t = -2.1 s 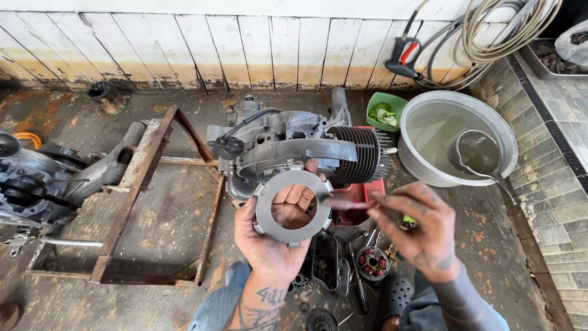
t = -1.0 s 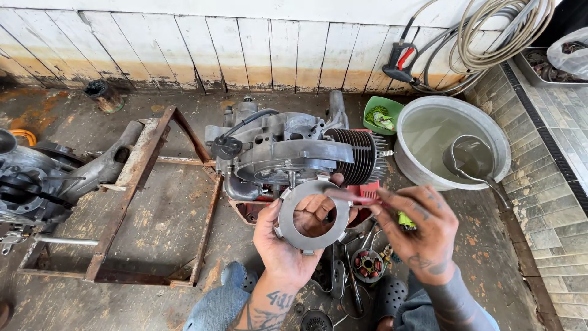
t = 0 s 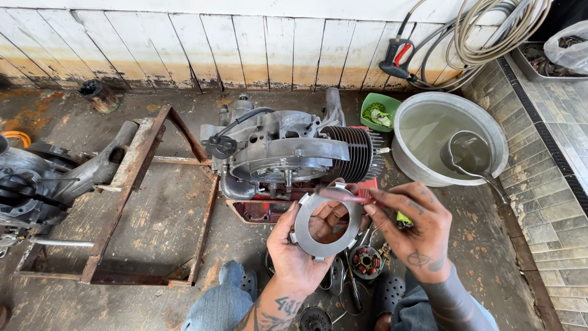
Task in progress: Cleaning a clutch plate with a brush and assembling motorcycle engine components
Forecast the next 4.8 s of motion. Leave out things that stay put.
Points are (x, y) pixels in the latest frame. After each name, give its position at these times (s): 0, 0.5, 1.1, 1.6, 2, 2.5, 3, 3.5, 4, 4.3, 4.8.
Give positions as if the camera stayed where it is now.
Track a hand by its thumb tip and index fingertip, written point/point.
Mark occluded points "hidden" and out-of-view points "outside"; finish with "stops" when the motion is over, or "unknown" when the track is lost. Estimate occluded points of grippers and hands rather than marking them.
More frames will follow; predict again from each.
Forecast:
ring-shaped metal clutch plate: (327, 222) (329, 225) (325, 219) (318, 217) (301, 210) (283, 202) (290, 205) (291, 203) (294, 207) (299, 208) (300, 209)
red-handled brush: (356, 199) (349, 211) (340, 220) (324, 237) (326, 235) (326, 242) (349, 221) (345, 223) (352, 211) (359, 203) (361, 197)
left hand: (294, 205)/(337, 186) (299, 206)/(340, 185) (294, 202)/(328, 177) (287, 205)/(319, 171) (265, 198)/(297, 162) (239, 194)/(278, 164) (249, 193)/(290, 184) (255, 192)/(289, 183) (255, 195)/(286, 186) (256, 195)/(295, 185) (254, 190)/(299, 182)
right hand: (369, 209)/(372, 194) (362, 217)/(366, 202) (352, 227)/(352, 210) (339, 239)/(339, 222) (338, 242)/(338, 227) (341, 244)/(340, 229) (358, 233)/(358, 217) (358, 230)/(359, 214) (361, 217)/(363, 211) (368, 210)/(370, 204) (373, 206)/(375, 199)

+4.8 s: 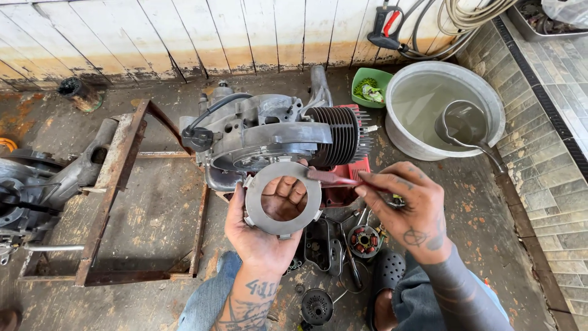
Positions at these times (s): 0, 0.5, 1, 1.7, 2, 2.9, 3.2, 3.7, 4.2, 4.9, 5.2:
ring-shaped metal clutch plate: (283, 198) (294, 201) (305, 207) (316, 211) (322, 211) (326, 217) (313, 208) (294, 197) (292, 195) (340, 199) (351, 197)
red-handled brush: (346, 181) (344, 185) (343, 182) (341, 185) (338, 193) (339, 215) (345, 229) (350, 210) (352, 208) (379, 182) (381, 172)
left hand: (232, 182)/(280, 169) (249, 186)/(295, 174) (267, 187)/(309, 176) (281, 188)/(323, 180) (292, 195)/(326, 189) (295, 203)/(310, 169) (282, 196)/(294, 160) (261, 184)/(280, 151) (248, 183)/(285, 152) (308, 187)/(324, 174) (329, 192)/(340, 189)
right hand: (359, 189)/(361, 182) (360, 194)/(363, 179) (360, 192)/(364, 177) (353, 200)/(356, 184) (350, 207)/(352, 190) (350, 226)/(346, 210) (357, 237)/(351, 223) (361, 220)/(359, 208) (364, 213)/(362, 201) (375, 196)/(360, 180) (378, 188)/(358, 186)

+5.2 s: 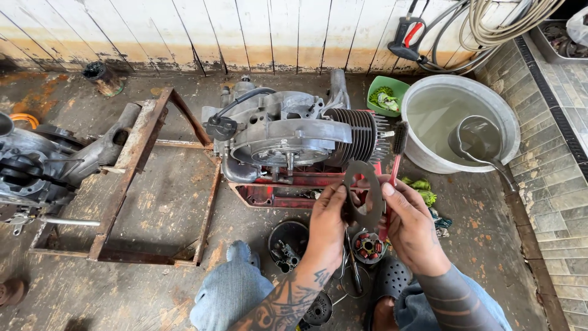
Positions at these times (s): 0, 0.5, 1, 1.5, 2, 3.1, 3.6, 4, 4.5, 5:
ring-shaped metal clutch plate: (362, 195) (356, 184) (346, 187) (347, 190) (325, 193) (291, 265) (276, 297) (303, 319) (324, 303) (326, 307)
red-handled brush: (394, 173) (350, 193) (354, 192) (374, 173) (353, 194) (388, 288) (373, 312) (362, 300) stops
left hand: (339, 189)/(351, 187) (340, 188)/(368, 177) (307, 175)/(352, 173) (306, 175)/(362, 170) (294, 184)/(337, 167) (284, 261)/(282, 253) (272, 291)/(274, 281) (302, 309)/(304, 302) (326, 301)/(326, 295) (313, 310)/(312, 300)
right hand: (390, 188)/(370, 184) (351, 220)/(350, 202) (367, 207)/(371, 198) (379, 185)/(386, 184) (366, 208)/(368, 197) (403, 294)/(398, 290) (386, 325)/(380, 314) (368, 313)/(365, 299) (338, 304)/(339, 297) (343, 305)/(344, 304)

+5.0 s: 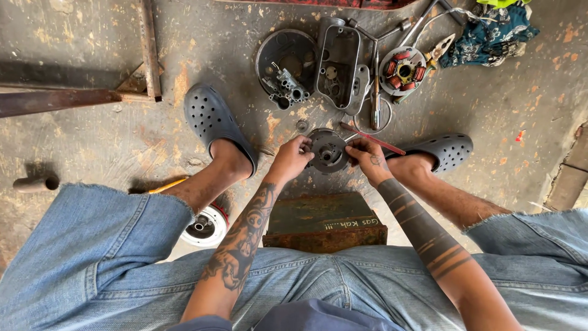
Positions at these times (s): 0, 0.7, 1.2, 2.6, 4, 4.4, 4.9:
thin metal retaining ring: (372, 115) (372, 115) (372, 115) (372, 115) (377, 114) (376, 113) (390, 116)
left hand: (312, 156)/(310, 144) (307, 150)/(305, 135) (309, 152)/(305, 139) (301, 147)/(301, 135) (309, 153)/(303, 140) stops
right hand: (345, 147)/(346, 145) (344, 149)/(345, 146) (343, 153)/(348, 149) (339, 148)/(342, 139) (391, 119)/(396, 122) (388, 118)/(396, 120) (409, 114)/(410, 107)

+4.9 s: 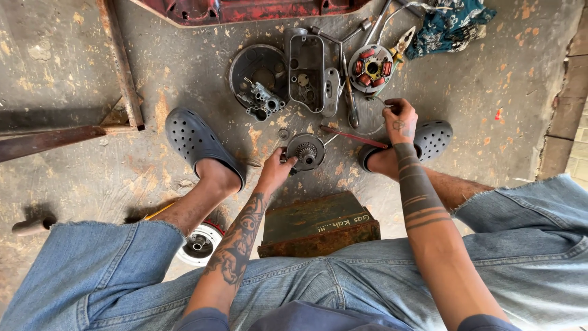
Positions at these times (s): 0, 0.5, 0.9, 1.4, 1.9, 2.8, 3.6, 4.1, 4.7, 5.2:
ring-shaped metal clutch plate: (305, 152) (309, 153) (309, 152) (310, 151) (321, 156) (260, 212) (441, 234) (453, 277) outside outside
round clutch basket with gear hub: (306, 154) (309, 154) (309, 153) (310, 152) (321, 156) (260, 213) (438, 232) (457, 278) outside outside
thin metal retaining ring: (367, 115) (380, 121) (376, 131) (377, 131) (372, 129) (358, 107) hidden outside hidden hidden
left hand: (296, 160)/(290, 151) (301, 161)/(295, 153) (301, 160)/(295, 151) (304, 161)/(297, 151) (316, 167)/(309, 151) (241, 240)/(235, 199) (363, 302)/(391, 196) outside/(379, 223) outside/(392, 217) outside/(342, 230)
right hand: (386, 110)/(387, 103) (388, 109)/(390, 111) (389, 113)/(392, 116) (390, 106)/(392, 110) (387, 105)/(384, 104) (365, 82)/(363, 82) unknown

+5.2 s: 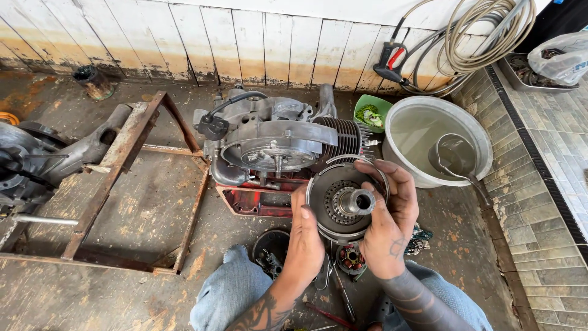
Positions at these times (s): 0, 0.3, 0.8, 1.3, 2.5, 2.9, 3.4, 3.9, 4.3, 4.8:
ring-shaped metal clutch plate: (344, 201) (328, 214) (310, 214) (307, 204) stops
round clutch basket with gear hub: (345, 201) (329, 217) (310, 215) (307, 204) stops
thin metal retaining ring: (347, 195) (332, 210) (312, 213) (308, 201) (320, 205) (319, 206) (311, 209) stops
left hand: (303, 210)/(318, 179) (288, 212)/(307, 180) (267, 206)/(290, 184) (265, 196)/(287, 184) (274, 198)/(295, 183) (275, 198)/(295, 185) (280, 200)/(289, 188) (279, 204)/(289, 191) (277, 203)/(286, 190) (272, 203)/(287, 175)
right hand: (369, 191)/(378, 165) (355, 210)/(365, 188) (353, 219)/(344, 195) (334, 213)/(332, 182) (351, 229)/(350, 197) (348, 229)/(346, 196) (330, 223)/(333, 198) (336, 215)/(336, 189) (330, 220)/(330, 193) (335, 242)/(335, 177)

